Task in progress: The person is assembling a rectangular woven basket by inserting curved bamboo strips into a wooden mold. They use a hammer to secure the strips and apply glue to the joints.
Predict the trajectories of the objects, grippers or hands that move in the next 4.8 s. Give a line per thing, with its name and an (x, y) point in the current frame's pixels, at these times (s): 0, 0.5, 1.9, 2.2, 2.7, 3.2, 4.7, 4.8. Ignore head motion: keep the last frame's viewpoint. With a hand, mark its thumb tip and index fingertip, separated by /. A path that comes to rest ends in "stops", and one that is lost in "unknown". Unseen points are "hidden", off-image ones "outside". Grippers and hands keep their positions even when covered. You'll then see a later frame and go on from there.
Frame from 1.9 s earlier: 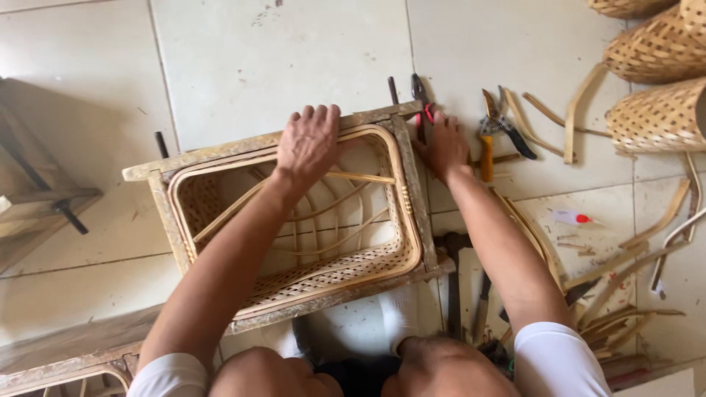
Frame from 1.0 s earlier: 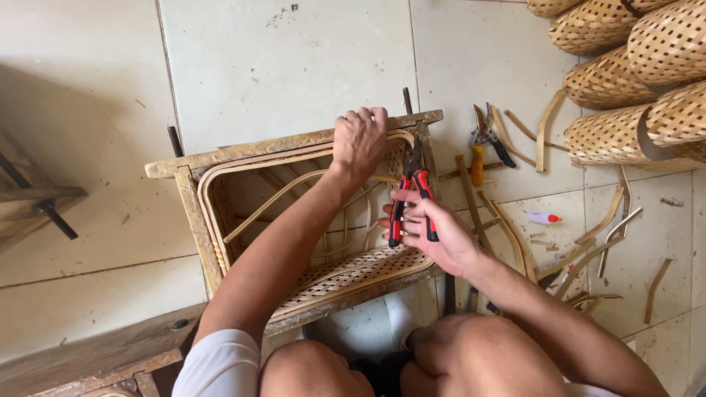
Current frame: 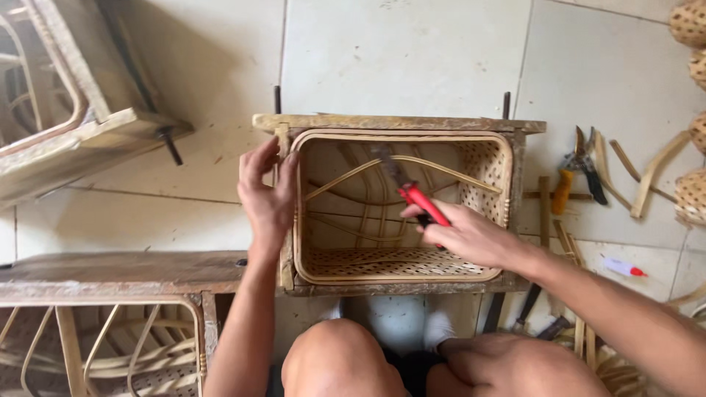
wooden mold with woven basket: (399, 205) (402, 200) (393, 195) (387, 193) (389, 198) (386, 193) (380, 193) (378, 192)
red-handled pliers: (413, 193) (335, 169) (590, 236) (535, 251) (515, 218) (505, 215) stops
long curved bamboo strip: (545, 215) (545, 215) (545, 215) (545, 215) (545, 215) (640, 166) (376, 217) (373, 217)
left hand: (305, 158)/(293, 136) (300, 161)/(283, 138) (406, 293)/(398, 258) (396, 275)/(388, 267) (393, 296)/(393, 266) (384, 291)/(390, 262) (271, 240)/(251, 219) (270, 239)/(261, 219)
right hand: (427, 236)/(410, 215) (355, 195)/(353, 192) (567, 256)/(563, 248) (526, 263)/(536, 262) (506, 231)/(517, 224) (599, 167)/(599, 164) (288, 223)/(274, 216) (291, 227)/(278, 221)

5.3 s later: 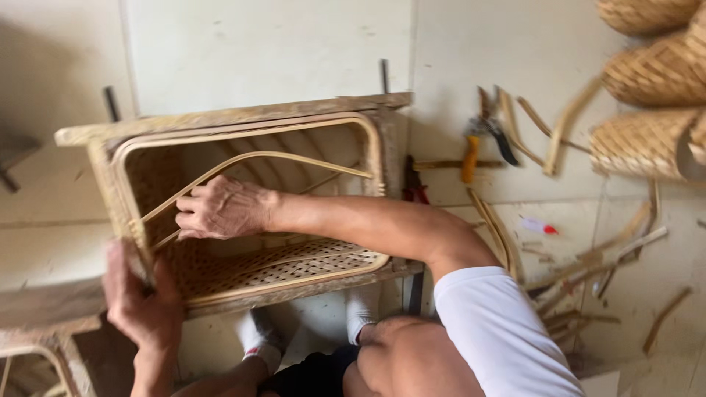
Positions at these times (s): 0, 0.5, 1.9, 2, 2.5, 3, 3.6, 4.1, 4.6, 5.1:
wooden mold with woven basket: (254, 204) (259, 195) (269, 190) (269, 190) (262, 187) (272, 196) (290, 172) (287, 178) (295, 185) (281, 181)
long curved bamboo strip: (248, 193) (287, 175) stops
curved bamboo strip: (513, 138) (516, 105) (371, 179) (371, 183) (380, 184) (397, 161) stops
curved bamboo strip: (546, 130) (546, 130) (546, 130) (546, 130) (546, 130) (563, 113) (532, 134) (342, 177) (348, 184) (348, 194)
left hand: (151, 257)/(119, 241) (181, 258)/(126, 247) (323, 157)/(302, 104) (332, 124)/(290, 66) (330, 113)/(287, 86) (311, 127)/(260, 107) (326, 160)/(308, 111) (302, 287)/(298, 254) (315, 118)/(315, 72) (312, 118)/(329, 88)
right hand: (179, 238)/(193, 218) (510, 106)/(517, 103) (354, 131)/(354, 106) (351, 129)/(351, 106) (350, 131)/(346, 113) (506, 84)/(516, 74) (562, 52)/(563, 42) (335, 121)/(334, 93) (331, 129)/(329, 108) (327, 128)/(323, 112)

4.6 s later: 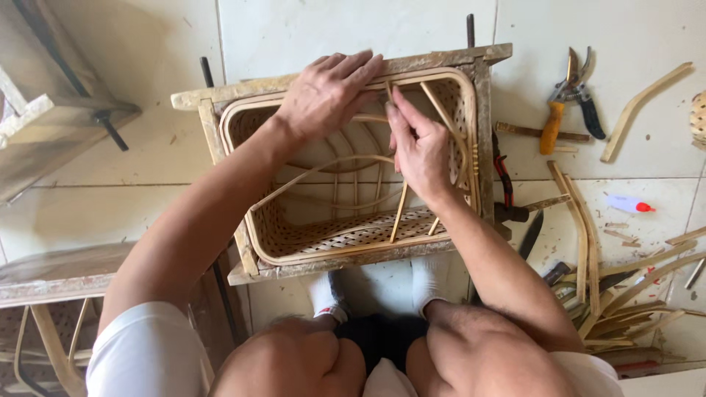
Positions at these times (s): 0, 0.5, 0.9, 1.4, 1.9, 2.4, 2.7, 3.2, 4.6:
wooden mold with woven basket: (353, 165) (340, 161) (354, 159) (333, 157) (347, 144) (339, 143) (347, 147) (351, 156) (355, 138)
curved bamboo strip: (406, 165) (408, 176) (385, 144) stops
curved bamboo strip: (632, 106) (632, 106) (675, 84) (657, 88) (390, 109) (363, 140) (362, 151) (377, 156) (352, 153)
curved bamboo strip: (538, 132) (538, 132) (538, 132) (538, 132) (538, 132) (538, 132) (538, 132) (538, 132) (317, 161)
left hand: (376, 99)/(379, 52) (372, 99)/(392, 68) (340, 187)/(349, 151) (324, 269)/(324, 237) (338, 263)/(337, 227) (332, 236)/(331, 215) (309, 102)/(313, 53) (306, 109)/(326, 77) (303, 267)/(296, 236)
right hand: (391, 110)/(390, 88) (388, 109)/(384, 93) (605, 62)/(608, 54) (676, 45)/(668, 64) (390, 100)/(379, 64) (354, 121)/(352, 91) (345, 120)/(342, 96) (355, 152)/(362, 113) (294, 109)/(291, 79)

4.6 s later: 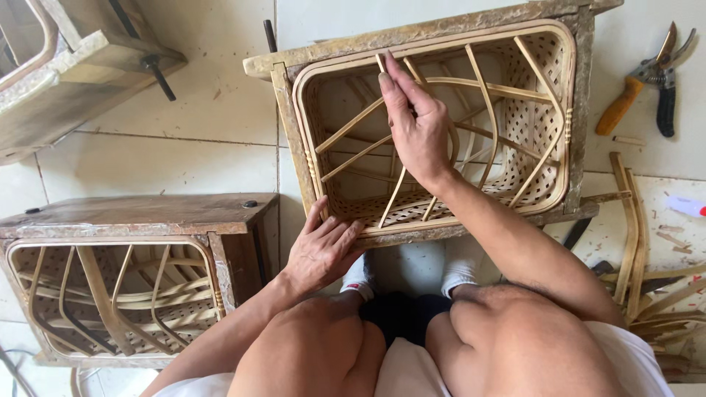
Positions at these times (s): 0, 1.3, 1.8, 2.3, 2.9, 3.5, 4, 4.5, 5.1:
wooden mold with woven basket: (432, 127) (413, 147) (400, 134) (411, 124) (430, 108) (395, 80) (417, 77) (417, 90) (427, 72)
hammer: (537, 253) (537, 253) (567, 252) (500, 253) (417, 229) (588, 31) (588, 126) (336, 77) (367, 191)
curved bamboo strip: (406, 143) (425, 41) stops
left hand: (362, 251)/(361, 219) (353, 262)/(365, 233) (326, 239)/(346, 212) (321, 231)/(358, 210) (334, 235)/(324, 215) (296, 128)/(275, 102) (343, 149)/(318, 109) (350, 168)/(331, 135) (373, 240)/(349, 186)
right hand: (387, 90)/(386, 60) (570, 233)/(577, 232) (555, 258)/(558, 260) (509, 272)/(507, 238) (427, 249)/(416, 213) (572, 40)/(582, 39) (567, 130)/(560, 126) (346, 82)/(331, 50) (383, 207)/(369, 165)

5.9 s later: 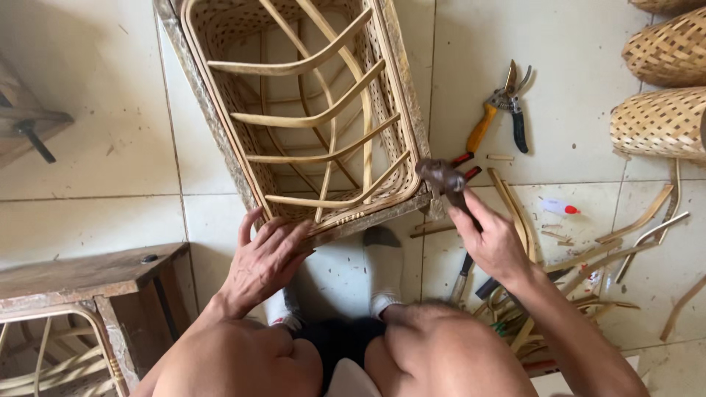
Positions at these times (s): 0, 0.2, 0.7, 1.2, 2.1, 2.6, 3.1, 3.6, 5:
wooden mold with woven basket: (303, 99) (301, 105) (295, 113) (285, 108) (285, 108) (280, 104) (296, 115) (287, 120) (293, 98)
hammer: (458, 198) (444, 228) (379, 251) (283, 267) (315, 278) (428, 234) (425, 125) outside (391, 104)
left hand: (302, 256)/(310, 222) (295, 254)/(321, 227) (263, 241)/(245, 208) (220, 225)/(228, 204) (217, 227)/(226, 204) (298, 265)/(292, 230) (289, 262)/(287, 230) (264, 266)/(264, 236) (231, 234)/(221, 205)
right hand: (459, 216)/(456, 190) (443, 244)/(441, 222) (388, 261)/(379, 228) (303, 269)/(282, 234) (338, 284)/(315, 254) (432, 244)/(429, 213) (427, 142)/(420, 120) outside (397, 125)/(393, 124)

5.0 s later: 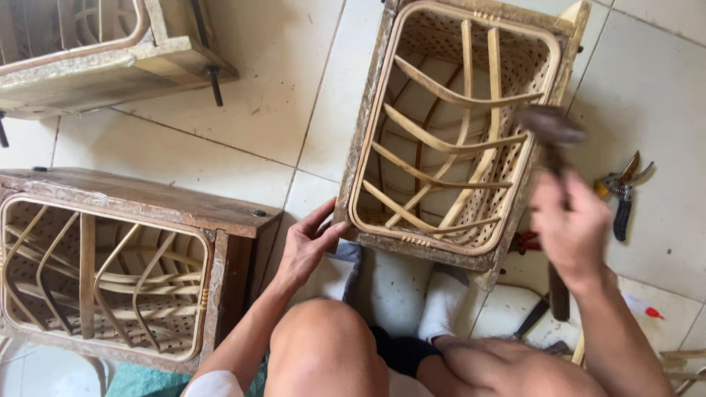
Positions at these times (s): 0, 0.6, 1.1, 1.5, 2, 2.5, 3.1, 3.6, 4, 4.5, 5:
wooden mold with woven basket: (455, 130) (432, 141) (429, 137) (445, 132) (452, 126) (460, 121) (463, 127) (438, 145) (423, 142) (447, 130) (438, 140)
red-handled pliers: (524, 241) (524, 241) (524, 241) (535, 252) (449, 236) (348, 241) (341, 250) (590, 261) (549, 290) (529, 283) (552, 265)
hammer: (554, 163) (519, 331) (501, 320) stops
left hand: (341, 225)/(334, 197) (342, 231)/(334, 209) (344, 232)/(335, 211) (349, 233)/(331, 202) (366, 232)/(339, 197) (377, 235)/(345, 197) (374, 236)/(347, 198) (371, 256)/(380, 228) (370, 256)/(382, 227) (313, 210)/(317, 201) (342, 208)/(332, 192)
right hand: (539, 182)/(531, 179) (509, 324)/(523, 318) (534, 260)/(548, 230) (525, 271)/(537, 276) (498, 266)/(491, 244) (446, 253)/(438, 228) (446, 261)/(432, 233) (569, 284)/(576, 284) (518, 308)/(540, 309) (511, 299)/(524, 295) (522, 280)/(542, 283)

